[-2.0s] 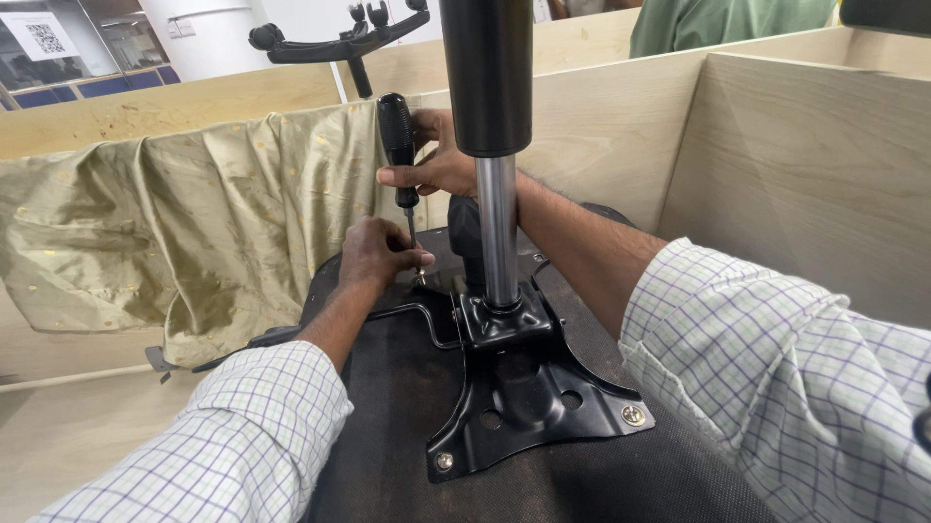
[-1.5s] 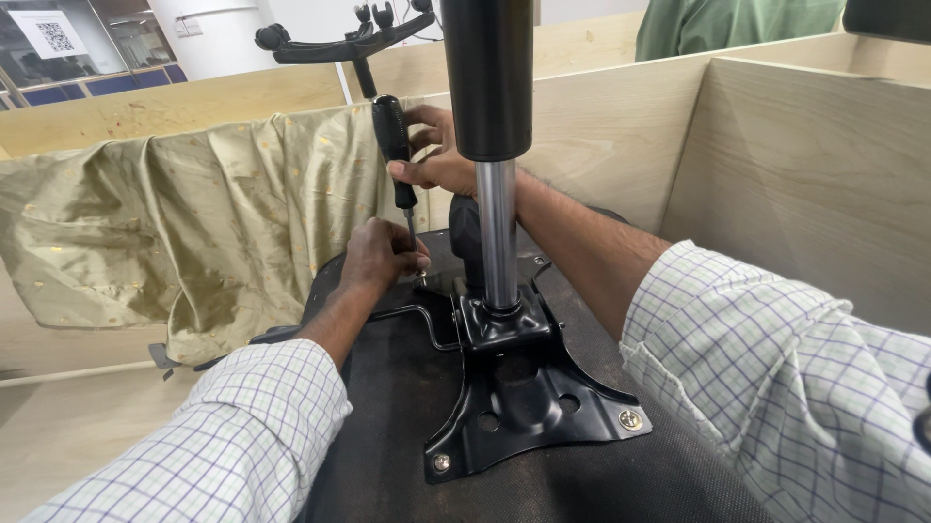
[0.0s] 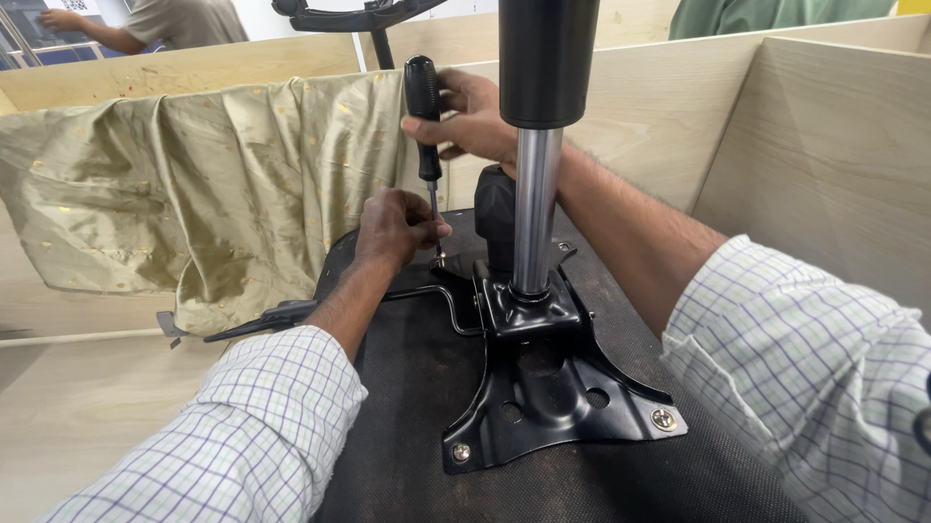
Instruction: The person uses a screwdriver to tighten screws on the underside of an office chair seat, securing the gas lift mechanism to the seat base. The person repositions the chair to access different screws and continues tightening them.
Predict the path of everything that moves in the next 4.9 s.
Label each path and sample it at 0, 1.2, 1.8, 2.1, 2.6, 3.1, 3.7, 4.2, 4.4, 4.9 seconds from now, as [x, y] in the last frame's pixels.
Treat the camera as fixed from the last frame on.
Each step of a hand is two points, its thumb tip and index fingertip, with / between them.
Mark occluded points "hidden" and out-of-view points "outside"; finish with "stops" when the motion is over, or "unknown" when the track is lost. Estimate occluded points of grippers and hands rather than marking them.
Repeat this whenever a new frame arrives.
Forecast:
left hand: [445, 229]/[437, 227] [450, 234]/[430, 231] [443, 234]/[434, 233] [441, 232]/[439, 232] [460, 242]/[440, 238] [454, 232]/[434, 235] [448, 227]/[438, 228] [459, 227]/[429, 229] [454, 226]/[431, 231] [445, 222]/[435, 226]
right hand: [407, 129]/[428, 85] [408, 149]/[419, 114] [414, 149]/[421, 103] [417, 147]/[423, 97] [414, 152]/[425, 99] [408, 156]/[420, 114] [414, 145]/[416, 103] [416, 154]/[427, 108] [413, 153]/[429, 105] [422, 160]/[423, 110]

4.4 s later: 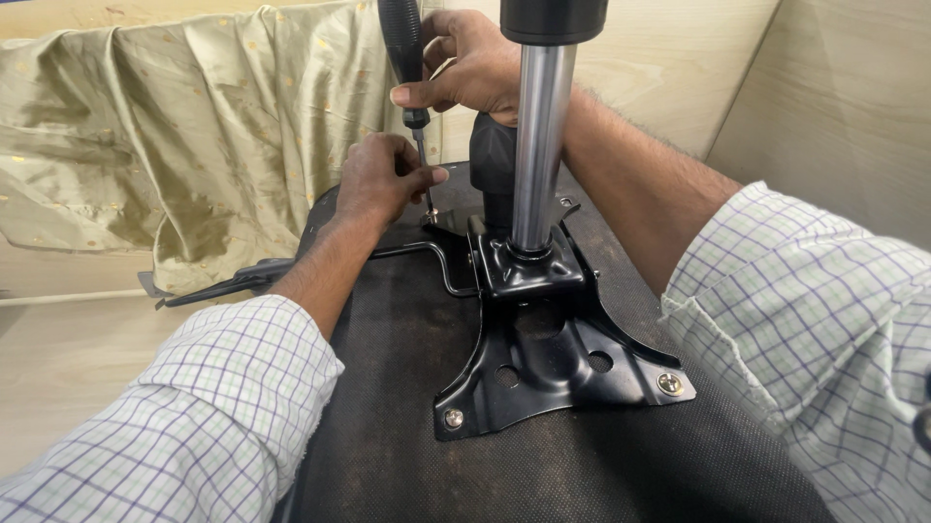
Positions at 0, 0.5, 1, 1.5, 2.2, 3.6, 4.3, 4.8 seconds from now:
left hand: [446, 177]/[421, 182] [436, 172]/[425, 177] [448, 177]/[425, 179] [437, 176]/[421, 181] [448, 211]/[439, 200] [453, 205]/[423, 206] [440, 190]/[430, 189] [458, 184]/[432, 182]

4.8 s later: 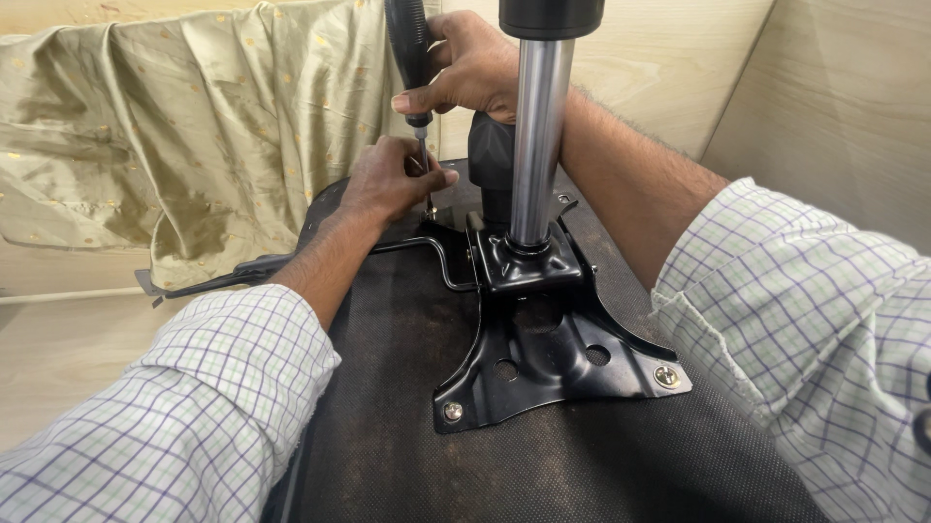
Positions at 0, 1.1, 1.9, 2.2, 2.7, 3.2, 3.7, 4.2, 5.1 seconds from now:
left hand: [456, 181]/[431, 180] [447, 197]/[433, 192] [442, 148]/[414, 158] [438, 150]/[422, 166] [449, 173]/[417, 179] [442, 173]/[424, 173] [443, 214]/[436, 207] [449, 218]/[425, 212] [442, 206]/[428, 201]
right hand: [401, 98]/[414, 39] [412, 108]/[412, 40] [398, 115]/[410, 71] [407, 116]/[408, 77] [407, 122]/[411, 74] [413, 126]/[411, 68] [403, 106]/[402, 64] [411, 36]/[426, 10] [413, 106]/[412, 27]

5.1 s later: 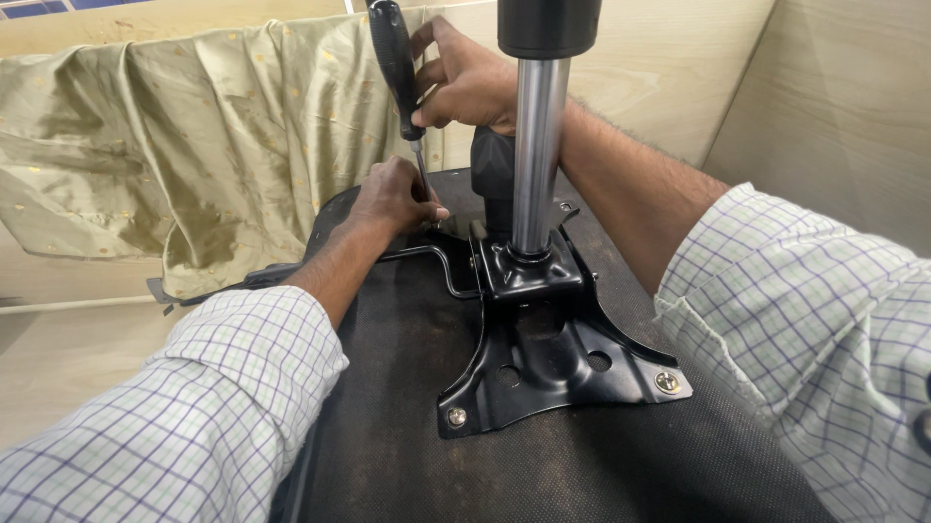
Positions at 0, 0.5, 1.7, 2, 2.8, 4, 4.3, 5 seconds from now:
left hand: [445, 214]/[431, 209] [450, 217]/[428, 208] [457, 197]/[430, 196] [446, 191]/[427, 197] [450, 188]/[432, 184] [443, 188]/[441, 190] [446, 187]/[441, 192] [441, 184]/[434, 190]
right hand: [416, 118]/[415, 42] [403, 134]/[412, 104] [401, 131]/[415, 104] [396, 125]/[408, 83] [410, 127]/[416, 68] [409, 107]/[422, 44] [407, 92]/[423, 36] [410, 101]/[422, 47]

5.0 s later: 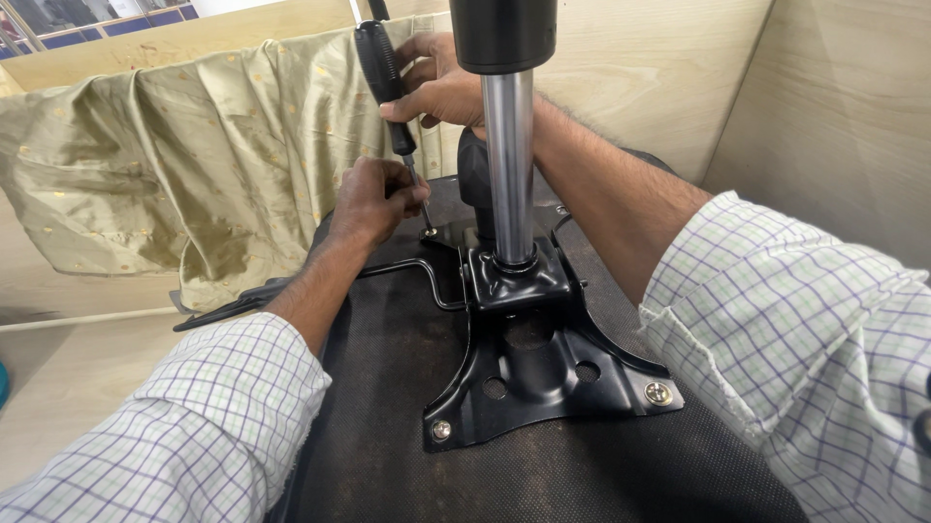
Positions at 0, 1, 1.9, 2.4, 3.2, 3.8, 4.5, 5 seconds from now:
right hand: [388, 112]/[401, 55] [379, 117]/[399, 57] [382, 116]/[411, 49] [378, 109]/[413, 43] [376, 115]/[397, 72] [380, 94]/[397, 52] [372, 103]/[411, 45] [371, 81]/[392, 20]

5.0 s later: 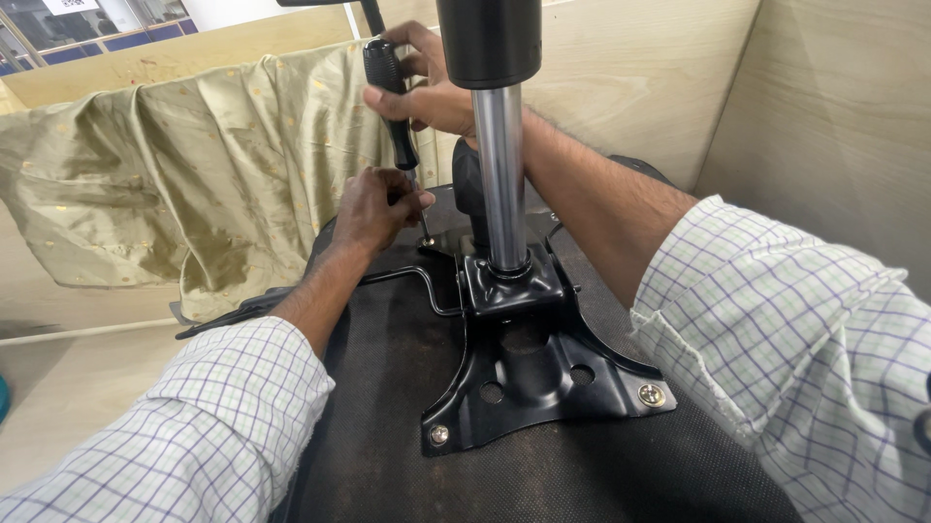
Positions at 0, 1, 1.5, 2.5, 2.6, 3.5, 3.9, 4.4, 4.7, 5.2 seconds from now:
left hand: [433, 197]/[417, 208] [429, 194]/[422, 206] [430, 195]/[422, 208] [437, 209]/[417, 217] [435, 209]/[417, 217] [437, 209]/[415, 216] [437, 209]/[416, 219] [433, 208]/[418, 215] [441, 232]/[422, 224] [438, 243]/[417, 236]
right hand: [369, 96]/[389, 38] [367, 80]/[378, 32] [379, 85]/[368, 40] [372, 90]/[379, 28] [376, 95]/[381, 33] [370, 96]/[392, 36] [367, 101]/[388, 38] [367, 102]/[394, 46] [377, 87]/[393, 32] [376, 87]/[383, 32]

